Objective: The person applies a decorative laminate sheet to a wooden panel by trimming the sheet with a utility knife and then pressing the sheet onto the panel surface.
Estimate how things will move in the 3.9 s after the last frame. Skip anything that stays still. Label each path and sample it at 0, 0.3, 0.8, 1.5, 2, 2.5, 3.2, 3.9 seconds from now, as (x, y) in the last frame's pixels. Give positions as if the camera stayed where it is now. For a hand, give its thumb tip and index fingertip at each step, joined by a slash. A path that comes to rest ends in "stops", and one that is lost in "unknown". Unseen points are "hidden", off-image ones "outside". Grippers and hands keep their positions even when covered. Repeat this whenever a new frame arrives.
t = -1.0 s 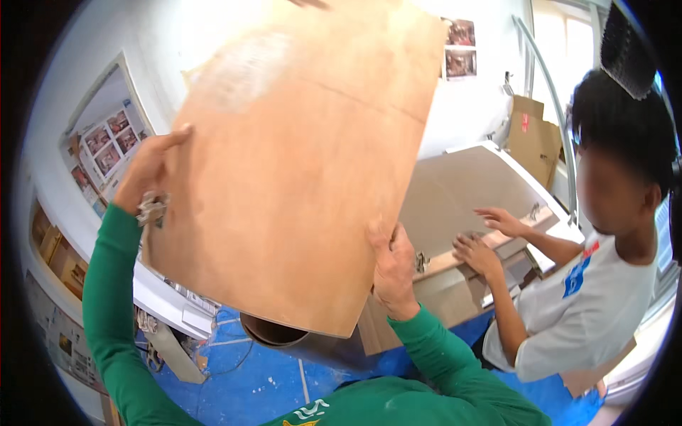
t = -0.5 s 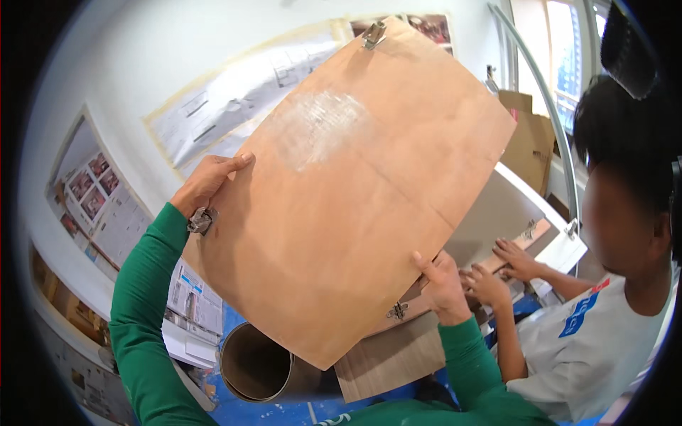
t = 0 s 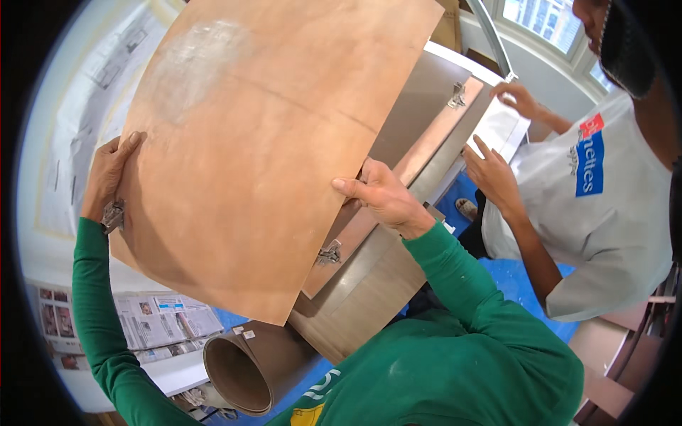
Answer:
large plywood door panel with hinges: (261, 138) (297, 157) (317, 157) (341, 160) (334, 167) (340, 160) (314, 179) (314, 179)
left hand: (136, 135)/(140, 142) (187, 133)/(188, 136) (234, 128)/(227, 136) (269, 141)/(259, 144) (264, 146)/(254, 144) (284, 138)/(257, 134) (339, 142)/(316, 143) outside
right hand: (336, 179)/(327, 169) (353, 194)/(348, 182) (358, 185)/(357, 179) (366, 192)/(368, 200) (372, 214)/(378, 229) (333, 185)/(340, 155) (350, 183)/(344, 155) (320, 391)/(303, 381)

